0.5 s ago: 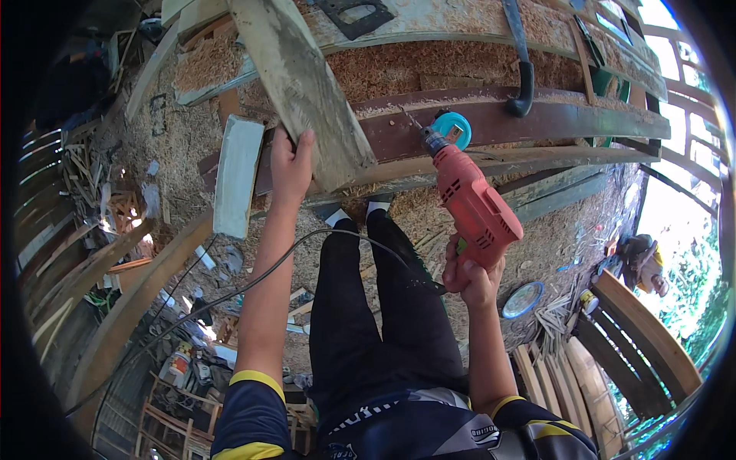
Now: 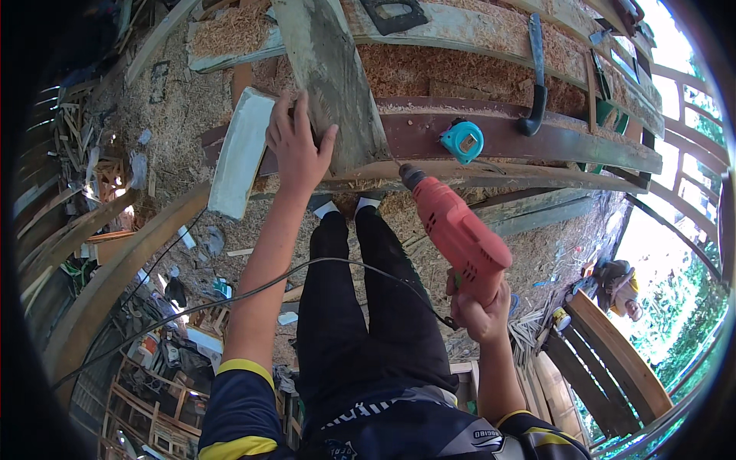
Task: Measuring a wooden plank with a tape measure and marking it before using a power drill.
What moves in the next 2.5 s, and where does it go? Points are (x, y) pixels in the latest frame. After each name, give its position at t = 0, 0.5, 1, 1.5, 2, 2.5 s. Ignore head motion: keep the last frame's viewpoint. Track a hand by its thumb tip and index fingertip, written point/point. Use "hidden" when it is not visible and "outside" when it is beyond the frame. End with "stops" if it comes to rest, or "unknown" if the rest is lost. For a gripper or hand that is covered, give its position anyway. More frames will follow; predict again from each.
red corded power drill: (462, 236) (462, 239) (505, 260) (481, 251) (459, 241) (450, 235)
weathered gray wooden plank: (330, 78) (334, 77) (345, 58) (328, 65) stops
left hand: (339, 128)/(309, 94) (342, 176)/(352, 152) (355, 162)/(365, 141) (339, 169)/(346, 161) (342, 170)/(352, 159) (352, 176)/(350, 151)
right hand: (465, 296)/(457, 277) (458, 300)/(452, 274) (483, 332)/(495, 277) (472, 314)/(471, 272) (457, 301)/(447, 279) (452, 296)/(442, 272)

